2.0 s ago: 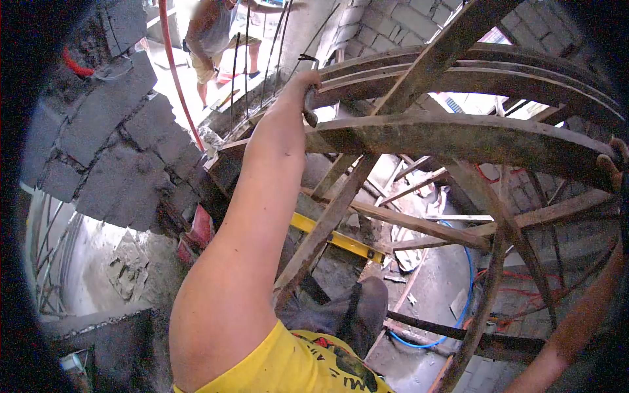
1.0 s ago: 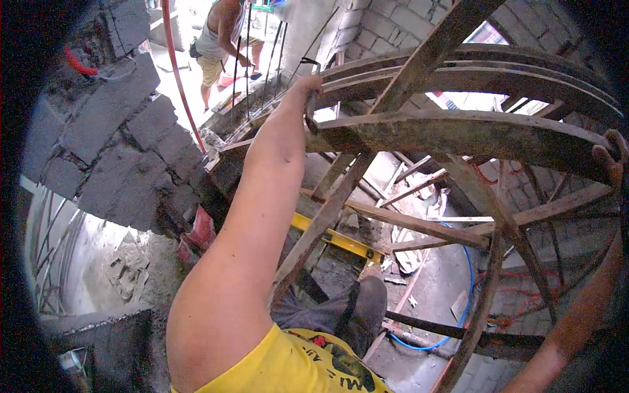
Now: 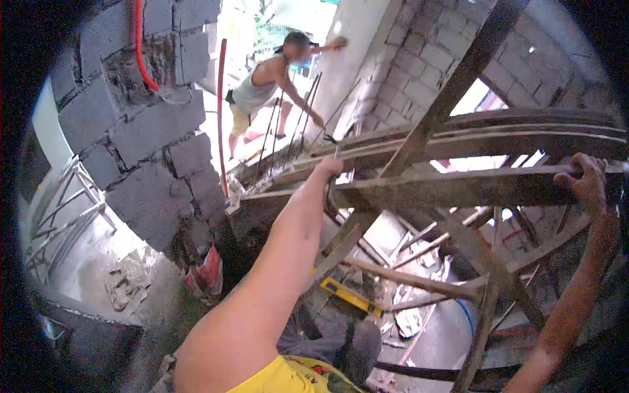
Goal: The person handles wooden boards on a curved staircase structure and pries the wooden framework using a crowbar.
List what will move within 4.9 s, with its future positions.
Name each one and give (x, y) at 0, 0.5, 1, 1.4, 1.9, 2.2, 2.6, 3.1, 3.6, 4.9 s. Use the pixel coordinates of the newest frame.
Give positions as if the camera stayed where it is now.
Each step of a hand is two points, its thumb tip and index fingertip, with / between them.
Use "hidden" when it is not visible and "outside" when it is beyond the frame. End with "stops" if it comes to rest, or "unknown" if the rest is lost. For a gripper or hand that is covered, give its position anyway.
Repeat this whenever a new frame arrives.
dark metal crowbar: (333, 175) (327, 170) (330, 166) (330, 166) (334, 169) (335, 168) (334, 168) (334, 168) (336, 169) (394, 157)
left hand: (338, 170)/(335, 169) (334, 166)/(333, 165) (338, 159)/(337, 162) (338, 157)/(336, 162) (338, 166)/(336, 166) (338, 168)/(336, 167) (340, 164)/(339, 165) (340, 161)/(340, 162) (343, 160)/(342, 164) (406, 167)/(394, 163)

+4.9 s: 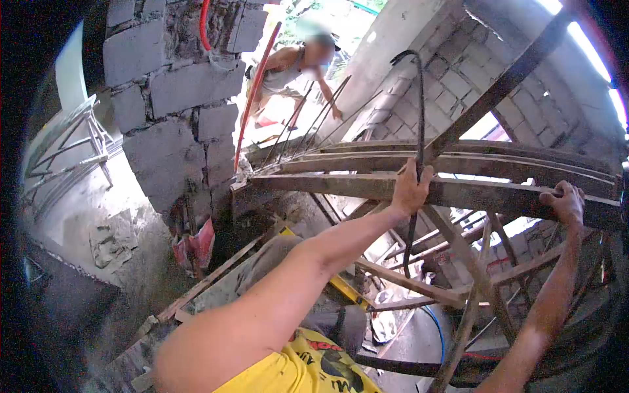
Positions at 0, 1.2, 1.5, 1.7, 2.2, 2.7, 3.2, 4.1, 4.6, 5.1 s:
dark metal crowbar: (420, 157) (426, 221) (422, 218) stops
left hand: (428, 166)/(418, 162) (398, 231)/(402, 220) (397, 230)/(401, 220) (397, 230)/(399, 222) (398, 230)/(401, 220) (402, 230)/(401, 223) (405, 228)/(397, 225) (397, 231)/(397, 223) (403, 230)/(396, 225) (404, 228)/(400, 224)

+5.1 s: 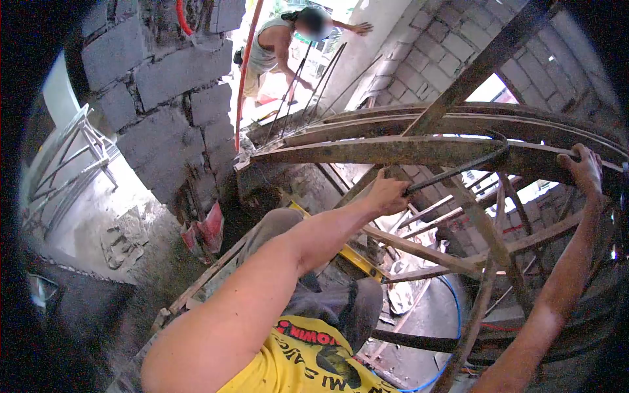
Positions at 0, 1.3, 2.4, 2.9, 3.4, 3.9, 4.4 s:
right hand: (565, 156)/(578, 148) (560, 156)/(578, 150) (559, 158)/(576, 150) (560, 157)/(575, 151) (561, 158)/(576, 149) (561, 158)/(576, 151) (540, 125)/(548, 110)

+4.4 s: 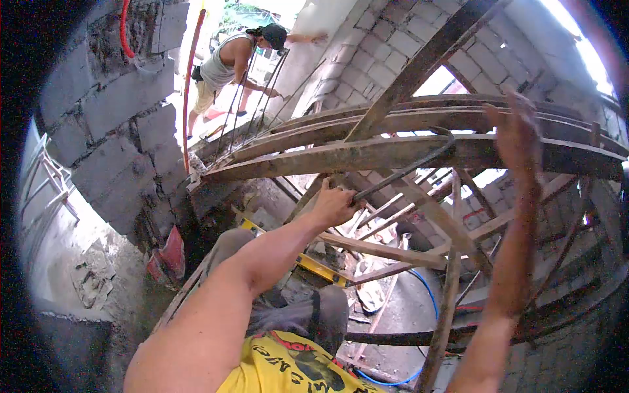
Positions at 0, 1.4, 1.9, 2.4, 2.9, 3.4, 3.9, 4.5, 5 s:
left hand: (363, 202)/(352, 200) (364, 196)/(366, 174) (364, 199)/(367, 176) (368, 194)/(371, 180) (361, 197)/(364, 190) (364, 194)/(364, 171) (365, 198)/(367, 178) (364, 193)/(366, 177) (360, 200)/(365, 184)
right hand: (489, 115)/(497, 99) (250, 124)/(254, 121) (293, 152)/(298, 149) (259, 126)/(262, 118) (310, 143)/(314, 141) (268, 132)/(272, 125) (322, 153)/(326, 150) (260, 133)/(265, 131) (315, 159)/(318, 156)

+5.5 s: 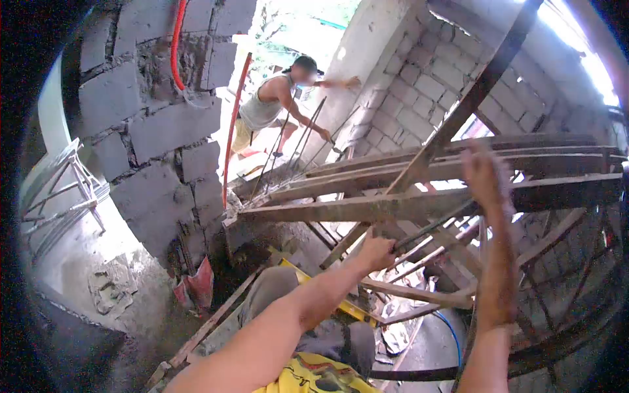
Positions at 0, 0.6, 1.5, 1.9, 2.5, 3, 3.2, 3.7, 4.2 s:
right hand: (466, 154)/(469, 143) (528, 165)/(529, 160) (488, 169)/(488, 164) (384, 198)/(390, 177) (439, 206)/(445, 186) (469, 184)/(476, 168) (490, 152)/(499, 138) (518, 175)/(525, 166) (543, 164)/(546, 157)

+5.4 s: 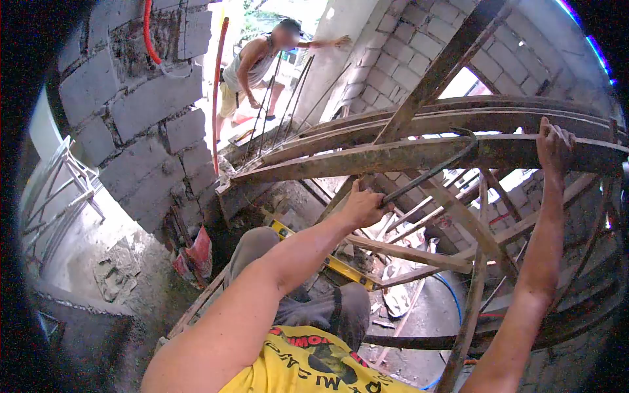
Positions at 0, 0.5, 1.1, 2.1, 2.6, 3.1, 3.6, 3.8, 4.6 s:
right hand: (543, 120)/(549, 122) (543, 119)/(548, 121) (545, 121)/(548, 124) (547, 124)/(549, 117) (541, 198)/(542, 188) (367, 283)/(365, 283) (383, 286)/(375, 286) (370, 290)/(374, 290) (500, 244)/(506, 237)

